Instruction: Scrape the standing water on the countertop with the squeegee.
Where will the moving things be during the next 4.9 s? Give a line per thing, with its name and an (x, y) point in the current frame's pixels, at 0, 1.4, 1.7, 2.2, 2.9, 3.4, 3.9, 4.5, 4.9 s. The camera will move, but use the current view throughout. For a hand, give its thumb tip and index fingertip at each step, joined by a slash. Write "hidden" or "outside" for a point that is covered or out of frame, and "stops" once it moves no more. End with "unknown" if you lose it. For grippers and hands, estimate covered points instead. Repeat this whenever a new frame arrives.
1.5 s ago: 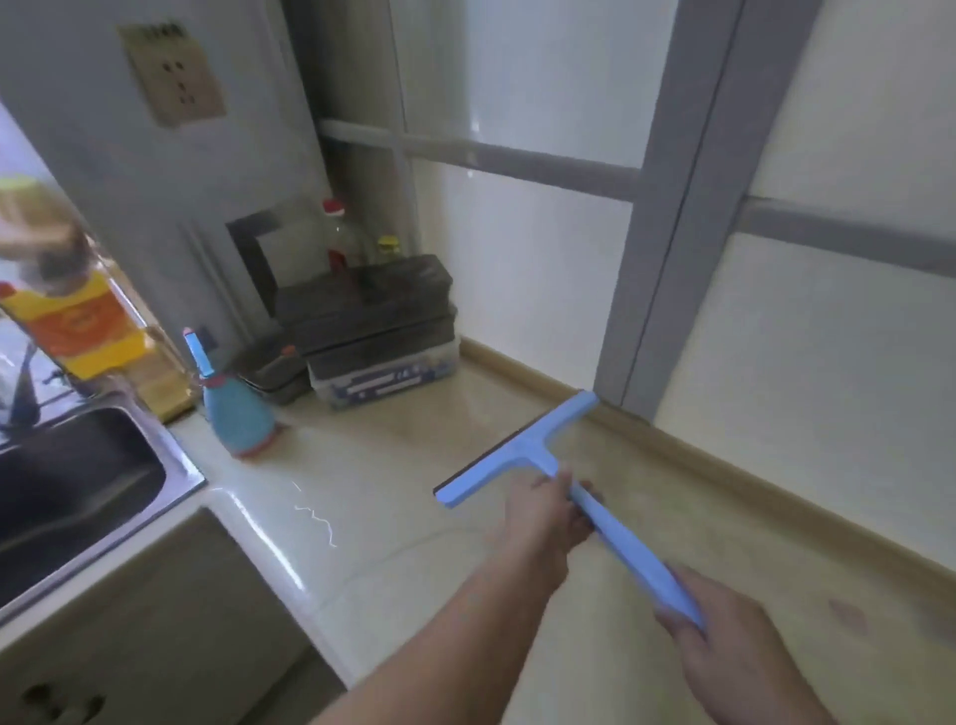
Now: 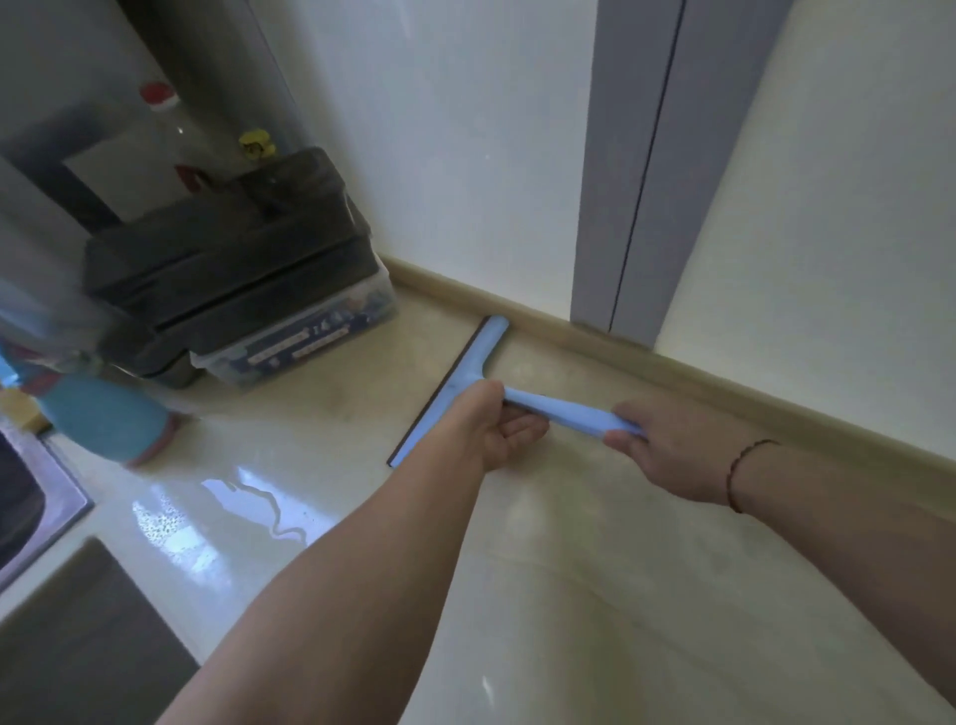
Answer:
light blue squeegee: (487, 389) outside outside outside outside hidden hidden hidden outside
left hand: (505, 390)/(520, 397) outside outside outside outside unknown
right hand: (602, 428)/(630, 445) outside outside unknown

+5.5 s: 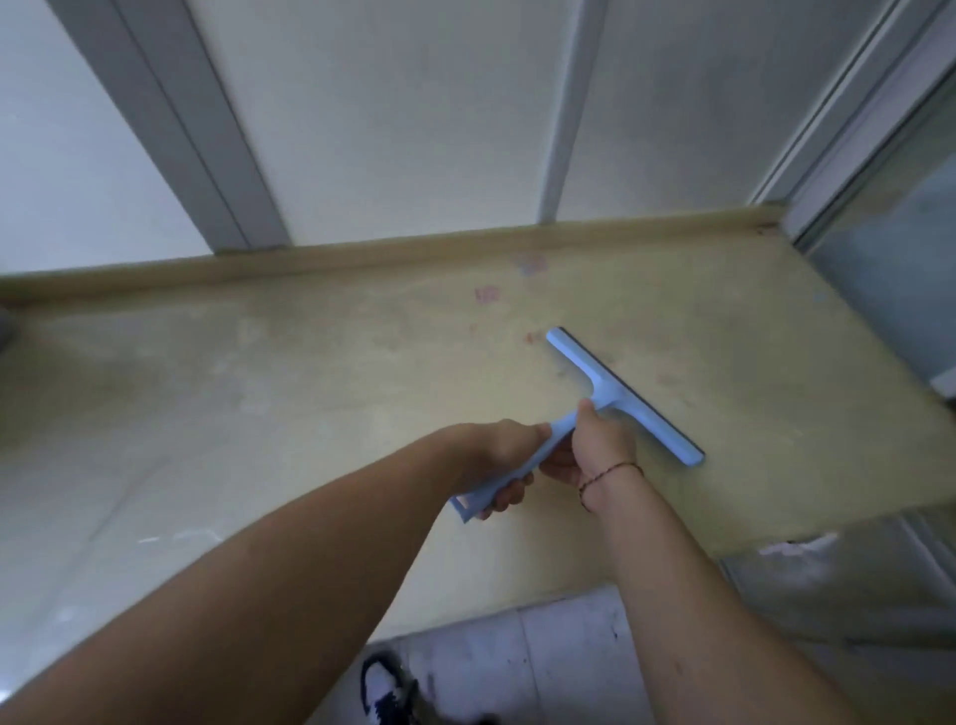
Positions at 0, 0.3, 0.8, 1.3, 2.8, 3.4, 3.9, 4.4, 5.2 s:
light blue squeegee: (595, 404) (515, 423) (299, 476) (111, 530) outside outside outside outside outside
left hand: (543, 429)/(522, 481) (456, 452)/(427, 506) (223, 513)/(182, 585) (17, 591)/outside outside outside outside outside outside
right hand: (580, 406)/(555, 426) (505, 420)/(479, 445) (299, 473)/(267, 508) (116, 527)/(78, 578) outside outside outside outside outside

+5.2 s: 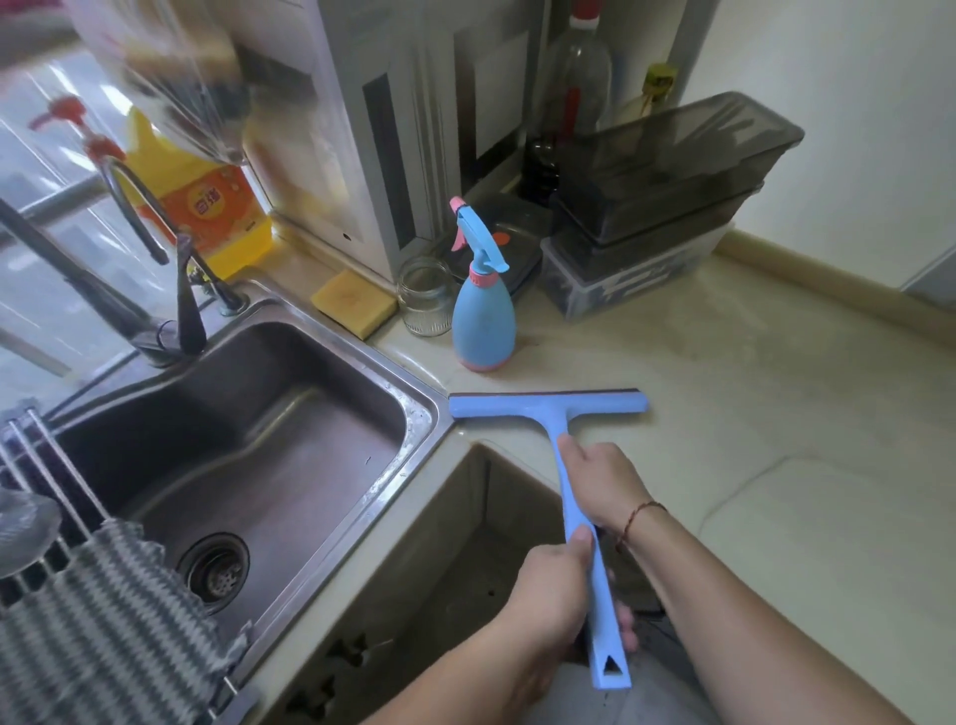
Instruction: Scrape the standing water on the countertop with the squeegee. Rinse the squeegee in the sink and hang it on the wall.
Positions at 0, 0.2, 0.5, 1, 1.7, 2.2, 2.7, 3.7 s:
light blue squeegee: (557, 429) (550, 447) (609, 430) (590, 419) (584, 471) (472, 413) (99, 526) (78, 505)
left hand: (582, 527)/(606, 581) (550, 556)/(563, 614) (579, 515)/(576, 564) (555, 492)/(562, 553) (566, 625)/(530, 604) unknown
right hand: (564, 431)/(578, 483) (552, 451)/(546, 501) (615, 429)/(599, 481) (594, 416)/(579, 444) (576, 475)/(558, 519) (472, 506)/(481, 512) (179, 481)/(214, 497) (190, 247)/(192, 259)

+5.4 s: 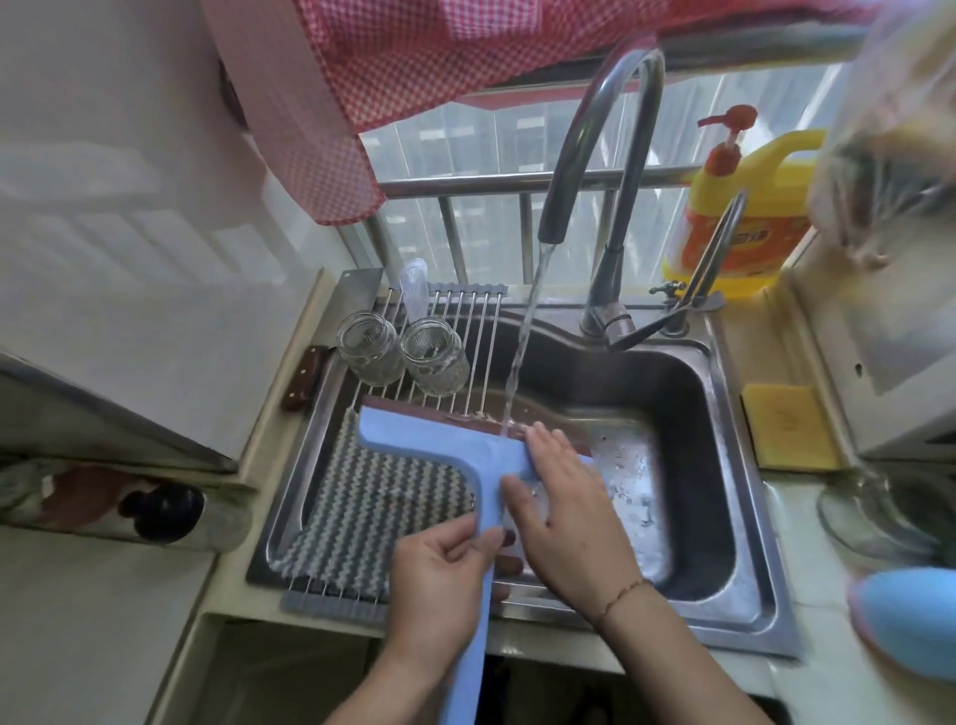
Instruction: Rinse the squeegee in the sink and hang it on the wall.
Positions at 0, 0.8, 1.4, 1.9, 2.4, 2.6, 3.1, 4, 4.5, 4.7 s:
light blue squeegee: (490, 484) (535, 534) (448, 516) (416, 508) (428, 509) (448, 497) (501, 525) (626, 512) (679, 515) (800, 596)
left hand: (597, 501)/(610, 491) (512, 617)/(509, 573) (458, 662)/(462, 656) (436, 670)/(442, 645) (460, 638)/(452, 638) (495, 628)/(483, 632) (523, 566)/(555, 592) (643, 529)/(653, 543) (665, 544)/(726, 505) (779, 607)/(786, 593)
right hand: (501, 479)/(524, 424) (534, 531)/(520, 527) (452, 510)/(426, 503) (640, 396)/(629, 405) (671, 296)/(651, 313) (590, 487)/(590, 510) outside/(567, 689) unknown

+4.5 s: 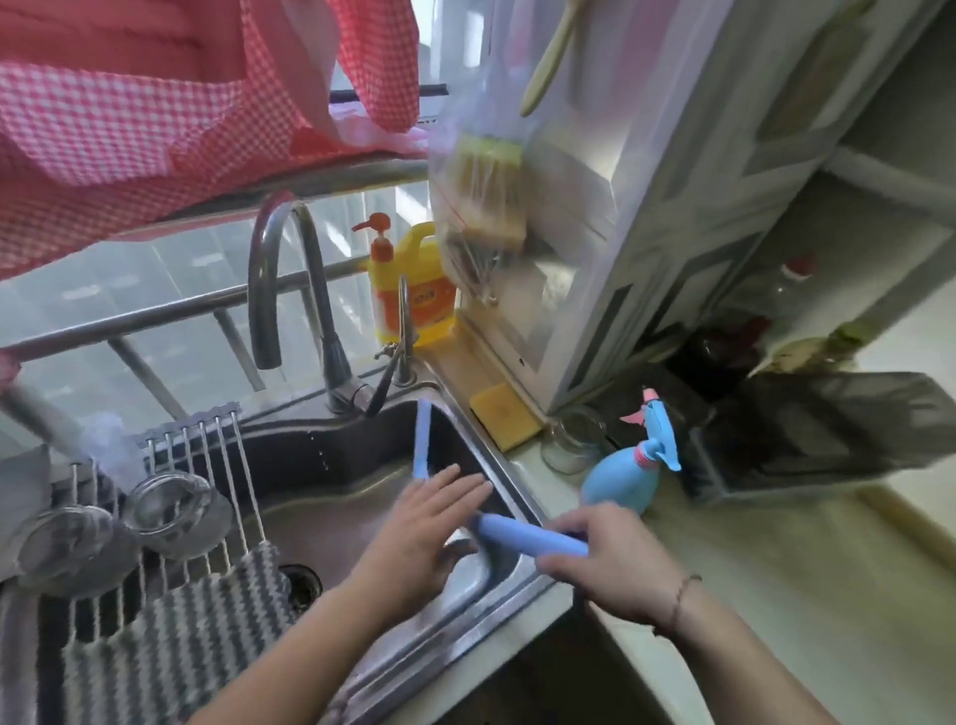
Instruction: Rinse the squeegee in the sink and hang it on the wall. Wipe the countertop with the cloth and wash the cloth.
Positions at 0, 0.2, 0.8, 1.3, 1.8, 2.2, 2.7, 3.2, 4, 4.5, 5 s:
light blue squeegee: (463, 520) (538, 525) outside hidden hidden hidden hidden hidden hidden hidden hidden
grey and white striped cloth: (172, 655) (172, 655) (172, 655) (172, 655) (172, 655) (172, 655) (172, 655) (172, 655) (172, 655) (216, 690) (211, 690)
left hand: (467, 547)/(487, 493) (537, 539)/(537, 528) outside unknown
right hand: (549, 572)/(553, 573) (681, 525)/(671, 485) unknown

